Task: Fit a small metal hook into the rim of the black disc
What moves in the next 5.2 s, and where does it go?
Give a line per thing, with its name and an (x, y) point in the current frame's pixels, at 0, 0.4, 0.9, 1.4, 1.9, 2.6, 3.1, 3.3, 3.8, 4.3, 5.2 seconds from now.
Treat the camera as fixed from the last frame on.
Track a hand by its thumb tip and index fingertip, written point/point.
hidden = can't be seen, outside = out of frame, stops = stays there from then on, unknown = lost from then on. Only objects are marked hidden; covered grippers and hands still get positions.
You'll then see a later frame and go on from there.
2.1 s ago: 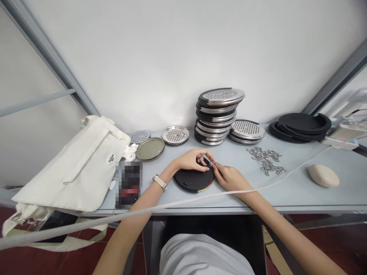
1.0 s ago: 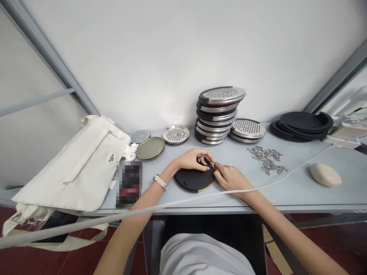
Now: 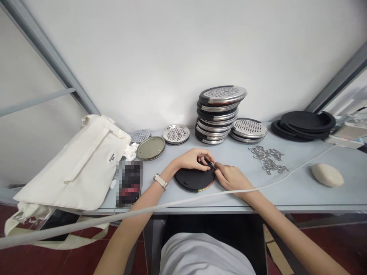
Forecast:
left hand: (209, 170)/(214, 162) (209, 170)/(214, 162) (209, 170)/(214, 162) (210, 170)/(215, 162) (210, 170)/(214, 162) (210, 170)/(215, 162) (209, 169)/(215, 161) (209, 169)/(215, 161) (209, 169)/(215, 161) (210, 170)/(217, 163) (212, 163)/(213, 162)

